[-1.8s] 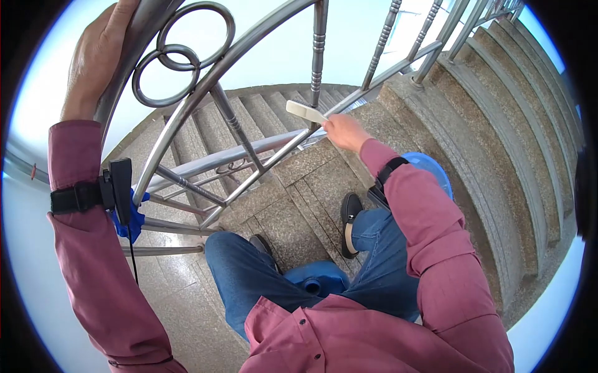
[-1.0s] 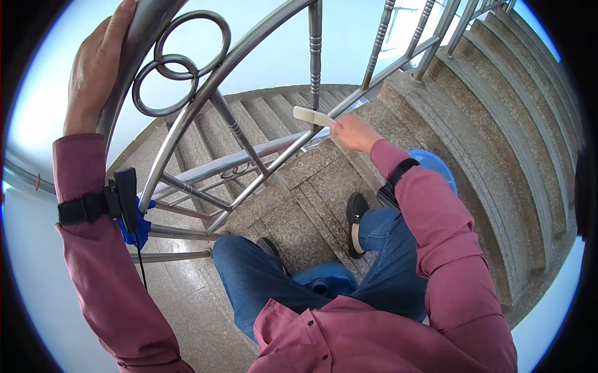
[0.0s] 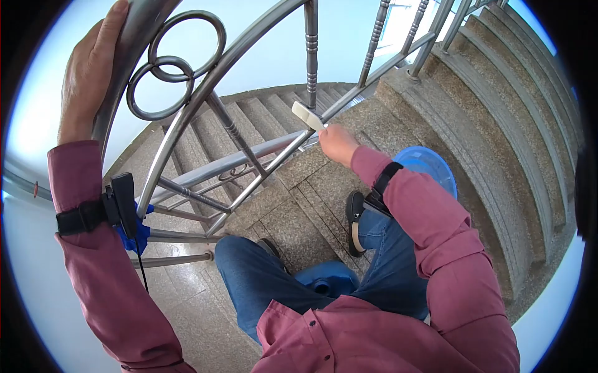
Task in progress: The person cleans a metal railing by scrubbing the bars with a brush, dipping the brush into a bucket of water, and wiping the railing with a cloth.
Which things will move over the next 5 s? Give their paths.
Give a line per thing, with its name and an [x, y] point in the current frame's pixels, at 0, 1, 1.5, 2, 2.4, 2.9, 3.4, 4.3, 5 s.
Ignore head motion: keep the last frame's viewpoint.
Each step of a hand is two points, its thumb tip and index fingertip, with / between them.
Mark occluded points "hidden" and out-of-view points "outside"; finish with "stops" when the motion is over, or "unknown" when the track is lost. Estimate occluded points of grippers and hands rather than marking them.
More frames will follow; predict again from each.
white scrub brush: [308, 117] [300, 108] [306, 139] [317, 126] [302, 117] [314, 121] [322, 122] [352, 77] [321, 123]
left hand: [122, 4]/[118, 16] [119, 6]/[118, 16] outside/[117, 37] outside/[121, 31] [119, 10]/[117, 21] [120, 8]/[120, 17] [122, 3]/[121, 20] [122, 2]/[122, 23] [122, 1]/[115, 22]
right hand: [319, 132]/[326, 140] [302, 143]/[303, 144] [319, 155]/[319, 166] [333, 138]/[336, 146] [318, 127]/[324, 133] [334, 130]/[339, 136] [343, 131]/[348, 134] [354, 105]/[346, 124] [315, 136]/[306, 146]

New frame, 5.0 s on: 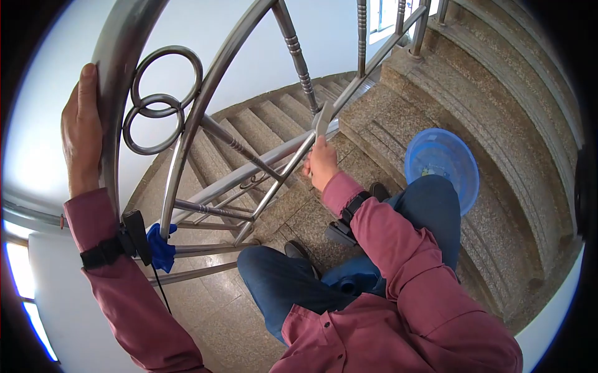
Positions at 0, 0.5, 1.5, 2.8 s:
white scrub brush: [323, 122] [328, 109] [325, 115] [323, 119]
right hand: [320, 136]/[312, 148] [323, 123]/[314, 134] [323, 129]/[317, 142] [323, 132]/[317, 146]

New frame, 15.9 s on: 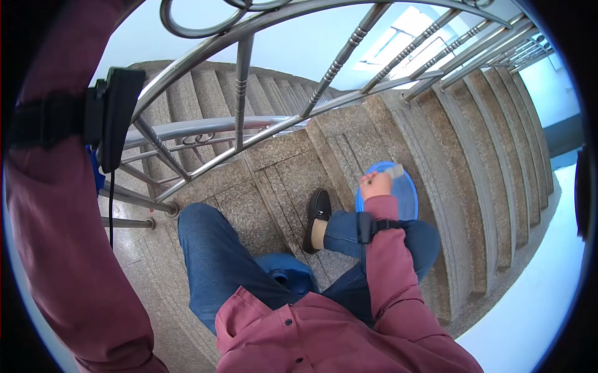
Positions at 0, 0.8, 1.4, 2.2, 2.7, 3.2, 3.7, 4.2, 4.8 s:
white scrub brush: [392, 173] [401, 178] [323, 118] [310, 120] [300, 131] [304, 119] [294, 116] [274, 146] [263, 131]
right hand: [370, 179]/[368, 181] [382, 180]/[376, 182] [321, 137]/[316, 145] [300, 135]/[294, 141] [304, 151]/[304, 158] [318, 136]/[318, 144] [302, 128]/[303, 136] [279, 162]/[282, 175] [269, 149]/[274, 156]

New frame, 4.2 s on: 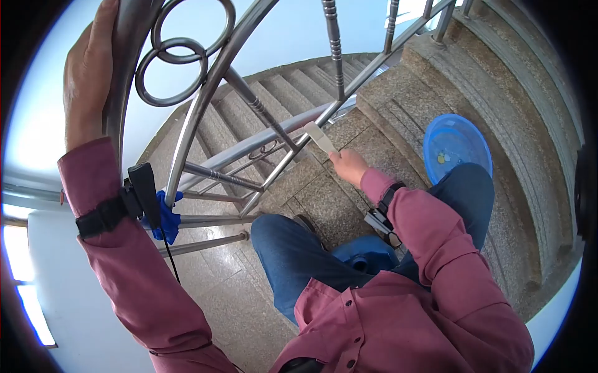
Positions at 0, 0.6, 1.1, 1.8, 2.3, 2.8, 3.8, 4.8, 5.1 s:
white scrub brush: [320, 139] [307, 128] [301, 142] [293, 159] [284, 153] [343, 146] [361, 90] [379, 52] outside
right hand: [329, 153]/[339, 163] [319, 143]/[327, 147] unknown

